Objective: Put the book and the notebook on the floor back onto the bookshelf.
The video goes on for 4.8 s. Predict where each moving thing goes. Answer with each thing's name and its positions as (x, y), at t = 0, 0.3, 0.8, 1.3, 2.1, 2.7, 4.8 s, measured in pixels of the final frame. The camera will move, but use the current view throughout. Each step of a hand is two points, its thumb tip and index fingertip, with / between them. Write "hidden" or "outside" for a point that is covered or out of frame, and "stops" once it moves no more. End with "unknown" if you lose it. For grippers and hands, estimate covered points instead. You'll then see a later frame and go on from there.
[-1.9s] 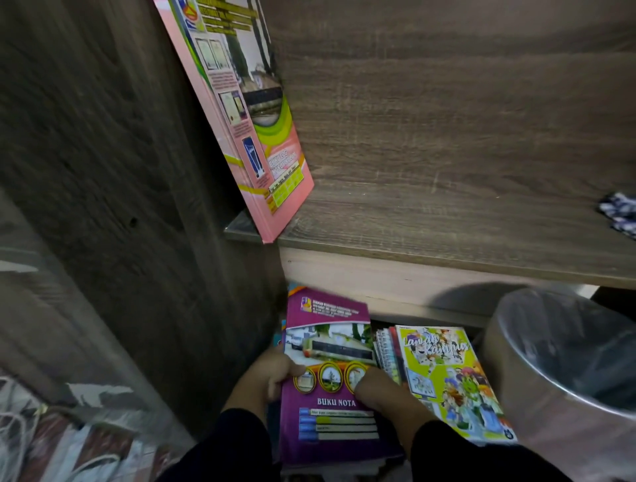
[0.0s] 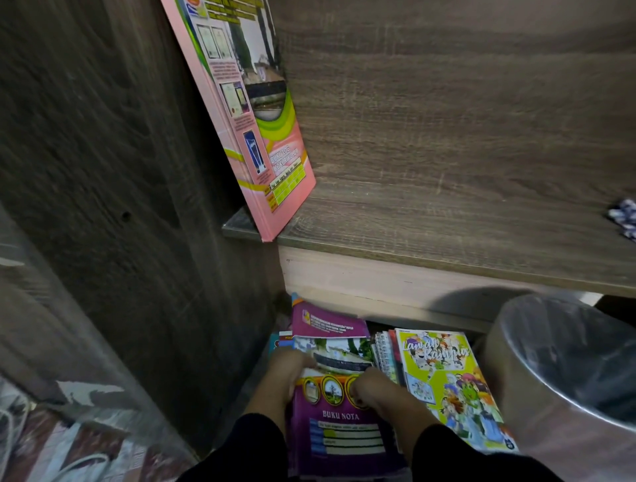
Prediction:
stack of purple Buku Nota notebooks: (335, 386) (323, 388) (318, 359) (335, 307) (283, 137) (277, 137) (271, 128)
blue and white Biologi book: hidden hidden (324, 462) (324, 462) (324, 462) (324, 462) (325, 393)
left hand: (318, 369)/(316, 360) (293, 387)/(300, 372) (277, 380)/(279, 342) (271, 333)/(279, 300) (267, 133)/(249, 128) (280, 186)/(269, 203) (300, 394)/(278, 385)
right hand: (362, 387)/(360, 383) (352, 390)/(374, 360) (360, 365)/(360, 336) (402, 312)/(397, 289) (386, 258)/(380, 221) (389, 258)/(382, 221) (348, 404)/(353, 403)

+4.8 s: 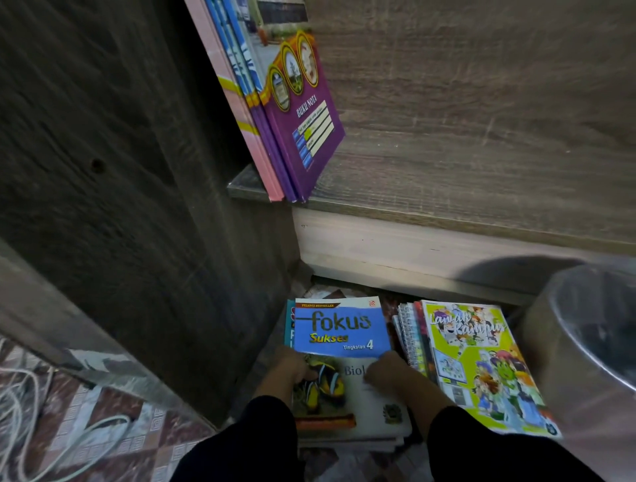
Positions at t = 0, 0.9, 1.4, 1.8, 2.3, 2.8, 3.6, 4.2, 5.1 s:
blue and white Biologi book: (344, 366) (342, 343) (339, 361) (338, 371) hidden outside hidden outside hidden
teal Pendidikan Islam book: (289, 326) (304, 294) (340, 280) (332, 285) (386, 271) (474, 248) (452, 252) (452, 252) (478, 184)
blue and white Kimia book: hidden hidden (343, 270) (332, 274) (384, 270) (475, 264) (461, 262) stops
left hand: (317, 365)/(294, 355) (331, 340)/(328, 321) (310, 371)/(310, 329) (295, 375)/(297, 336) (355, 236)/(338, 201) (421, 135)/(396, 166) (440, 148)/(430, 147) (316, 92)/(277, 54) (422, 187)/(383, 166)
right hand: (368, 377)/(373, 375) (358, 358)/(358, 355) (367, 369)/(370, 320) (378, 365)/(374, 325) (499, 235)/(512, 172) (567, 142)/(546, 159) (597, 123)/(566, 152) (587, 126)/(557, 160) (585, 133)/(564, 161)

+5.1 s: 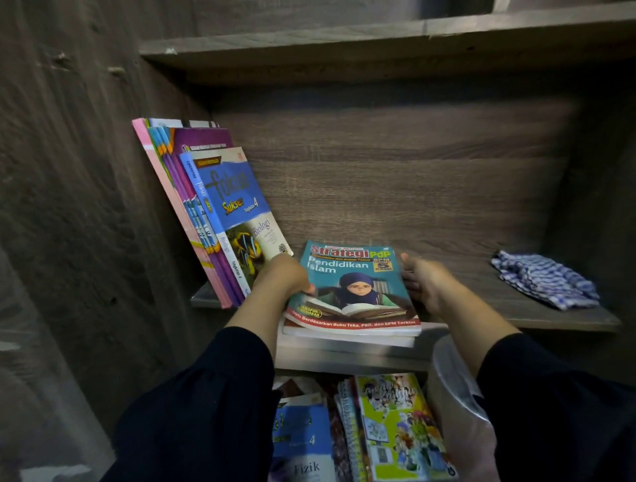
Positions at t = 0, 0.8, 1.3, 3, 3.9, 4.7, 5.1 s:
teal Pendidikan Islam book: (352, 286) (323, 237) (255, 228) (216, 212) stops
blue and white Kimia book: (350, 337) (350, 337) (350, 337) (354, 293) (260, 220) (251, 209) (261, 219)
left hand: (318, 291)/(296, 279) (272, 239)/(268, 236) (255, 257)/(242, 252) (311, 277)/(305, 275) (254, 239)/(235, 235) (262, 249)/(250, 254) (264, 257)/(254, 258)

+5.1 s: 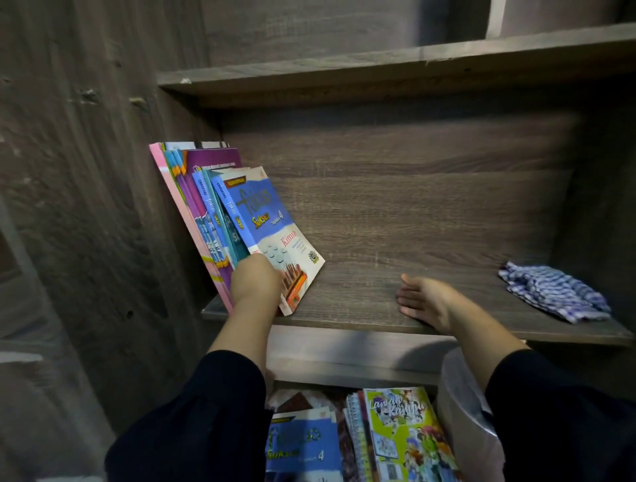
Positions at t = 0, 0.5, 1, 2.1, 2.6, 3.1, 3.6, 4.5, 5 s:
teal Pendidikan Islam book: (229, 229) (230, 236) (230, 230) (231, 201) (227, 203) (230, 214) (250, 243) stops
blue and white Kimia book: (268, 237) (272, 243) (272, 243) (291, 255) (265, 240) (264, 240) (268, 240) (273, 236) (273, 236)
blue and white Fizik book: (303, 450) (303, 450) (303, 450) (303, 450) (303, 450) (303, 450) (303, 450) (303, 450) (264, 429)
left hand: (272, 270)/(262, 272) (260, 295)/(250, 295) (254, 287)/(256, 294) (293, 259)/(272, 246) (263, 239)/(241, 242) (263, 254)/(243, 258) (265, 264)/(242, 269) (262, 427)/(254, 430) (272, 453)/(262, 452)
right hand: (400, 278)/(393, 286) (392, 278)/(387, 288) (363, 284)/(365, 287) (332, 298)/(334, 285) (282, 297)/(285, 282) (283, 289)/(282, 278) (286, 297)/(279, 292) (316, 431)/(323, 436) unknown

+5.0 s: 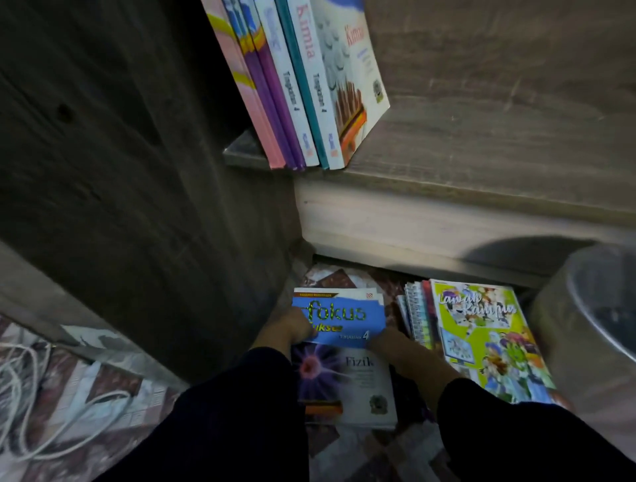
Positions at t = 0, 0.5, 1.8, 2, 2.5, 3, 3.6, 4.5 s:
blue and white Kimia book: hidden hidden hidden hidden (562, 258) (575, 170) stops
left hand: (314, 329)/(302, 324) (298, 373)/(307, 369) (289, 291)/(310, 273) (349, 218)/(379, 195) (482, 122)/(477, 136) (501, 122)/(475, 115) outside (386, 135)/(392, 110)

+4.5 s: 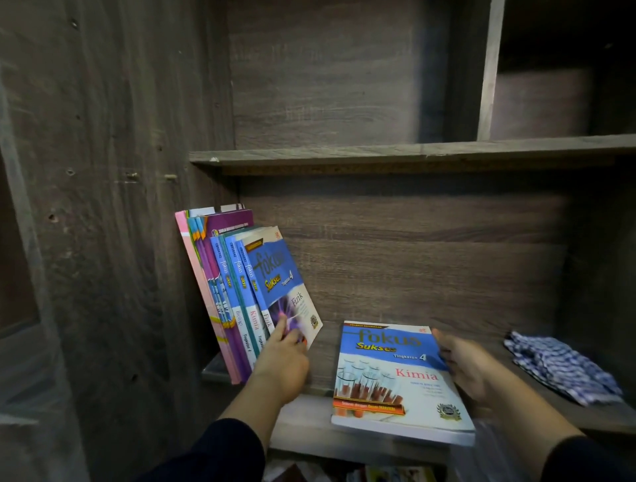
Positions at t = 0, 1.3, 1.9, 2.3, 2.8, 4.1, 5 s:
blue and white Fizik book: (281, 288) (259, 305) stops
blue and white Kimia book: (397, 378) (366, 321) (291, 301) (286, 298) stops
green comic and spiral notebooks bundle: (396, 474) (396, 474) (396, 474) (396, 474) (396, 474) outside outside
left hand: (300, 360)/(305, 342) (325, 308)/(322, 304) (286, 320)/(278, 313) (298, 363)/(308, 345) (307, 361)/(309, 347) outside outside/(371, 473)
right hand: (428, 332)/(424, 348) (435, 337)/(428, 349) (442, 346)/(440, 357) (430, 347)/(427, 356) (422, 353)/(416, 360) outside (401, 479)/(421, 476)

